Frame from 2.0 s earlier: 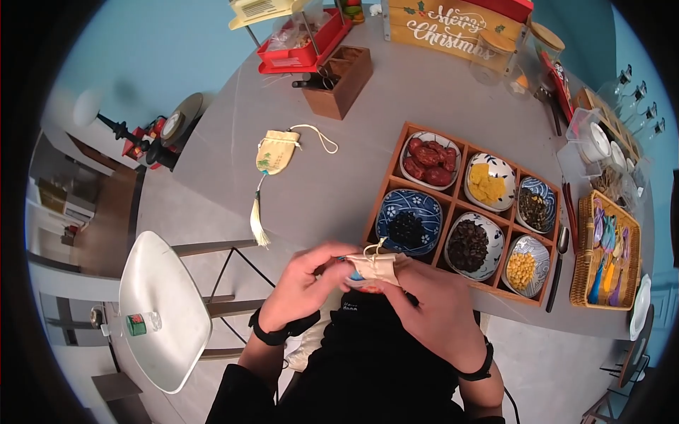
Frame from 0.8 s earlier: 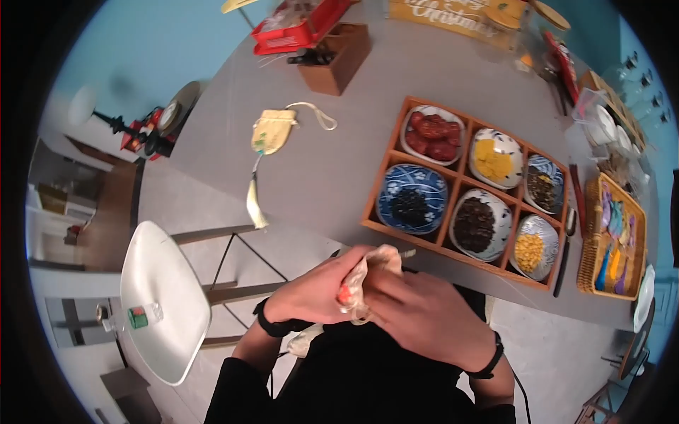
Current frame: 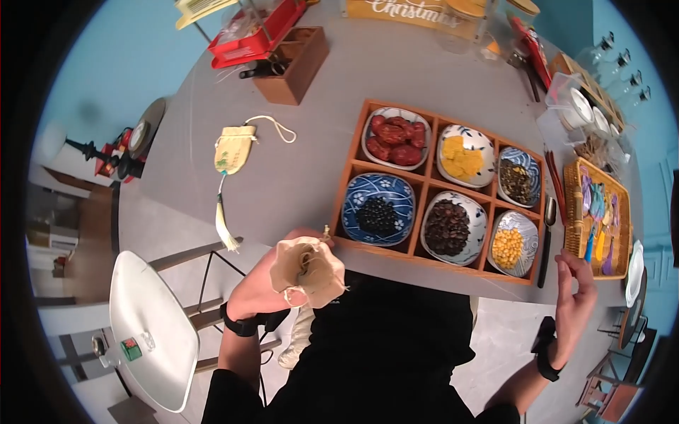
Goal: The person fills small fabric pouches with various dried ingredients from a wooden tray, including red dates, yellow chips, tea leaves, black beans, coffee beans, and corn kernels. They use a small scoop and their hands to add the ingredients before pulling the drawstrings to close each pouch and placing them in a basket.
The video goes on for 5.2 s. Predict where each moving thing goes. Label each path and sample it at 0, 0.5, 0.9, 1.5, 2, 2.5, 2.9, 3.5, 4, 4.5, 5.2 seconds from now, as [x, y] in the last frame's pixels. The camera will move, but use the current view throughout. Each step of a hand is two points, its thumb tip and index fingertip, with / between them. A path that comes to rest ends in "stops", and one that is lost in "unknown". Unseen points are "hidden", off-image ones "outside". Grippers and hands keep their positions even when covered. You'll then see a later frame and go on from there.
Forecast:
beige printed drawstring pouch: [308, 272] [293, 285] [299, 282] [278, 303] [284, 294] [268, 328] [347, 325] [390, 306] [416, 300] [424, 280] [429, 282]
dried red date: hidden [401, 151] [346, 235] [299, 295] [303, 288] [313, 310] hidden hidden hidden hidden hidden
dried red date: hidden hidden hidden [400, 128] [364, 157] [330, 299] [359, 303] [388, 300] hidden hidden hidden
left hand: [316, 303]/[322, 241] [317, 316]/[315, 240] [330, 311]/[325, 242] [314, 329]/[320, 263] [325, 322]/[323, 245] [337, 341]/[343, 275] [380, 322]/[385, 286] [386, 318]/[402, 288] [385, 271]/[419, 256] [358, 231]/[391, 232] [364, 232]/[399, 236]
right hand: [565, 266]/[563, 256] [400, 158]/[417, 146] [353, 259]/[342, 215] [398, 137]/[396, 117] [383, 175]/[372, 143] [366, 331]/[326, 302] [396, 324]/[373, 298] [441, 311]/[446, 269] [441, 295]/[442, 283] [480, 284]/[464, 271] [479, 284]/[464, 282]

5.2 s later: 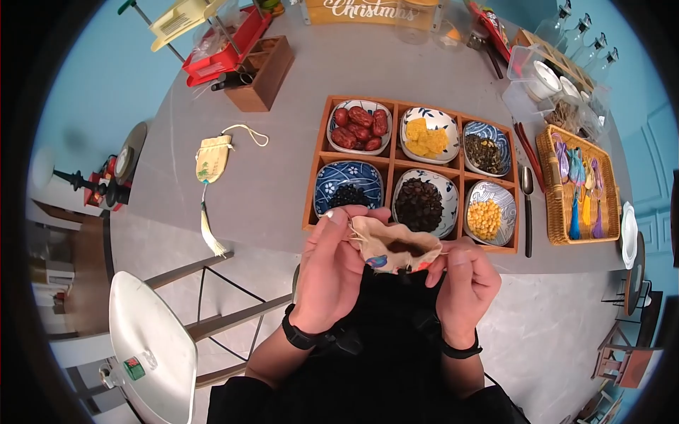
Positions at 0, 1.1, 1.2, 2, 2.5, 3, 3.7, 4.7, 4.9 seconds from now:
beige printed drawstring pouch: [394, 247] [440, 272] [441, 267] [634, 229] [611, 185] [605, 185] stops
yellow drawstring pouch with tassel: [212, 158] [212, 158] [212, 158] [212, 158] [212, 158] [214, 160] [220, 206] [322, 295] [329, 301]
left hand: [330, 211]/[364, 211] [413, 230]/[425, 246] [418, 227]/[427, 246] [297, 208]/[319, 187] [257, 182]/[266, 173] [210, 165]/[204, 155] [180, 241]/[177, 233] [326, 337]/[334, 281] [331, 339]/[342, 282]
right hand: [453, 250]/[438, 251] [421, 281]/[436, 246] [421, 278]/[437, 245] [619, 237]/[620, 240] [609, 173]/[615, 174] [599, 234]/[595, 227] [361, 325]/[350, 299] [344, 312]/[337, 307] [342, 319]/[339, 312]

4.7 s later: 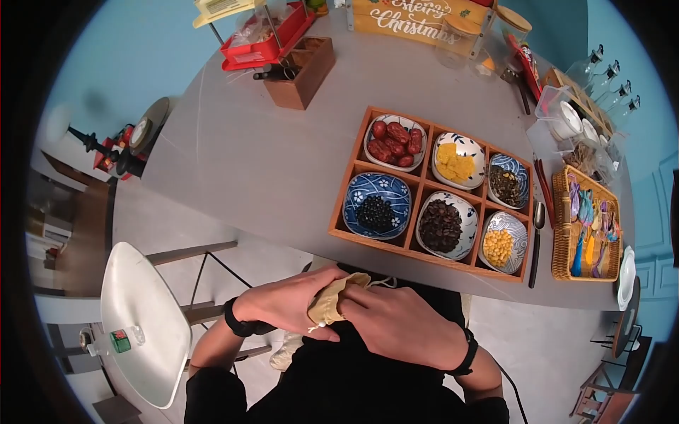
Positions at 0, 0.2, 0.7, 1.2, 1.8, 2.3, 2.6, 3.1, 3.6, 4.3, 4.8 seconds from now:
yellow drawstring pouch with tassel: [334, 299] [340, 305] [334, 297] [355, 297] [359, 309] [356, 289] [367, 273] [361, 274] [373, 270] [385, 286] [373, 284]
yellow dried chip: hidden hidden hidden hidden hidden hidden hidden [454, 161] [462, 158] [406, 231] [359, 287]
left hand: [336, 340]/[351, 287] [339, 342]/[359, 289] [336, 333]/[348, 288] [354, 335]/[366, 275] [355, 340]/[370, 276] [358, 331]/[371, 269] [372, 312]/[387, 263] [365, 314]/[381, 267] [375, 307]/[386, 258] [391, 312]/[410, 260] [370, 307]/[384, 273]
right hand: [360, 317]/[355, 312] [355, 325]/[354, 317] [365, 327]/[357, 307] [472, 158]/[469, 147] [465, 172]/[466, 159] [470, 164]/[463, 153] [464, 169]/[462, 151] [449, 175]/[457, 162] [466, 163]/[473, 155] [411, 297]/[392, 278] [452, 155]/[448, 138]

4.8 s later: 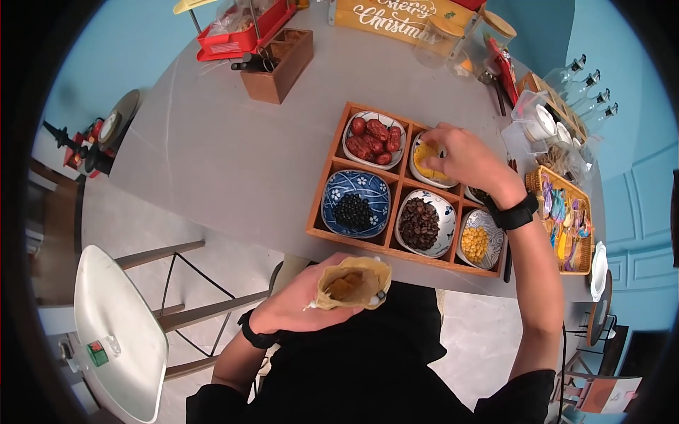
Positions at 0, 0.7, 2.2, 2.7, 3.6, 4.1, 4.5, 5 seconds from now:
yellow drawstring pouch with tassel: [353, 283] [356, 294] [347, 289] [347, 283] [350, 282] [356, 308] [359, 286] [381, 270]
yellow dried chip: hidden [426, 160] [341, 289] [341, 287] hidden hidden hidden hidden
yellow dried chip: hidden hidden hidden [429, 163] [348, 282] hidden hidden hidden
yellow dried chip: hidden hidden hidden hidden hidden [433, 162] [445, 177] [377, 273]
left hand: [353, 307]/[366, 272] [356, 318]/[371, 271] [354, 309]/[362, 273] [353, 308]/[363, 273] [363, 308]/[372, 266] [362, 314]/[378, 275] [362, 305]/[371, 251] [381, 299]/[390, 246]
right hand: [432, 154]/[428, 137] [429, 173]/[432, 150] [447, 160]/[438, 152] [435, 169]/[437, 157] [460, 178]/[454, 169] [435, 169]/[438, 162] [466, 188]/[463, 181] [435, 291]/[435, 254]

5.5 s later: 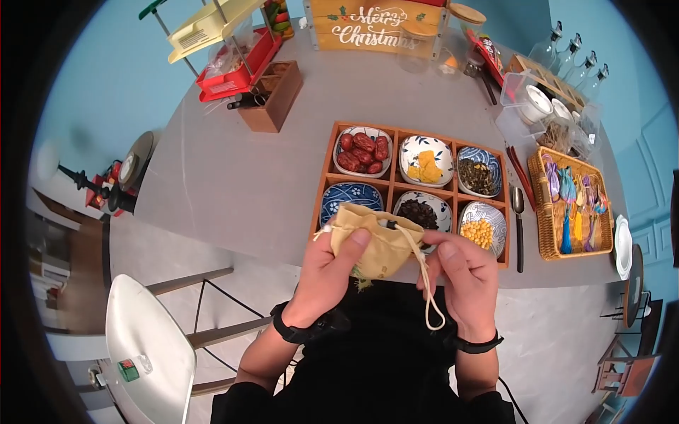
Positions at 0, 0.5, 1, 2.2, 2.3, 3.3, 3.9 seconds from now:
yellow drawstring pouch with tassel: [377, 242] [399, 251] [423, 281] [547, 280] [592, 266] [576, 194] [576, 194]
left hand: [360, 232]/[375, 222] [365, 228]/[390, 227] [385, 222]/[403, 248] [520, 244]/[509, 220] [435, 205]/[430, 188] [302, 181]/[308, 170] [314, 177]/[313, 165]
right hand: [427, 258]/[419, 239] [425, 264]/[429, 270] [490, 249]/[488, 267] [540, 285]/[542, 271] [589, 271]/[585, 260] [535, 238]/[533, 226] [514, 217]/[518, 202]

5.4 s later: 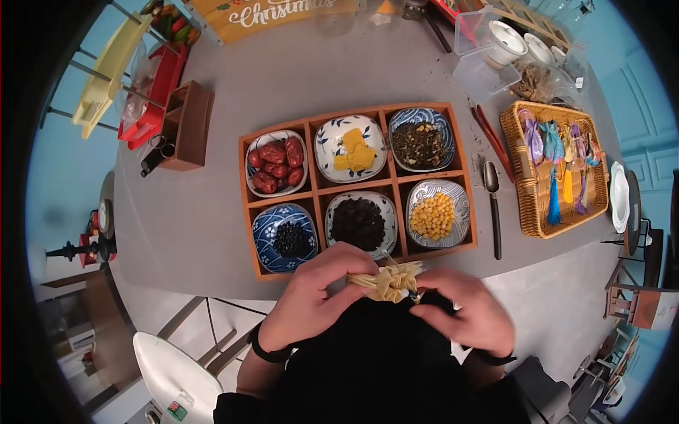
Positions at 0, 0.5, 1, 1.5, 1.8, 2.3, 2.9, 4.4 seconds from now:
yellow drawstring pouch with tassel: [390, 283] [393, 305] [416, 280] [405, 252] [415, 238] [354, 281] [309, 264] [282, 242]
left hand: [368, 289]/[372, 270] [376, 296]/[384, 289] [416, 300]/[392, 281] [377, 264]/[367, 267] [390, 264]/[382, 272] [306, 266]/[301, 232] [266, 228]/[313, 233] [250, 229]/[299, 225]
right hand: [418, 308]/[417, 282] [406, 311]/[406, 300] [424, 292]/[432, 282] [442, 261]/[455, 253] [419, 268]/[424, 233] [390, 316]/[389, 280] [338, 282]/[315, 255] [317, 253]/[303, 226]

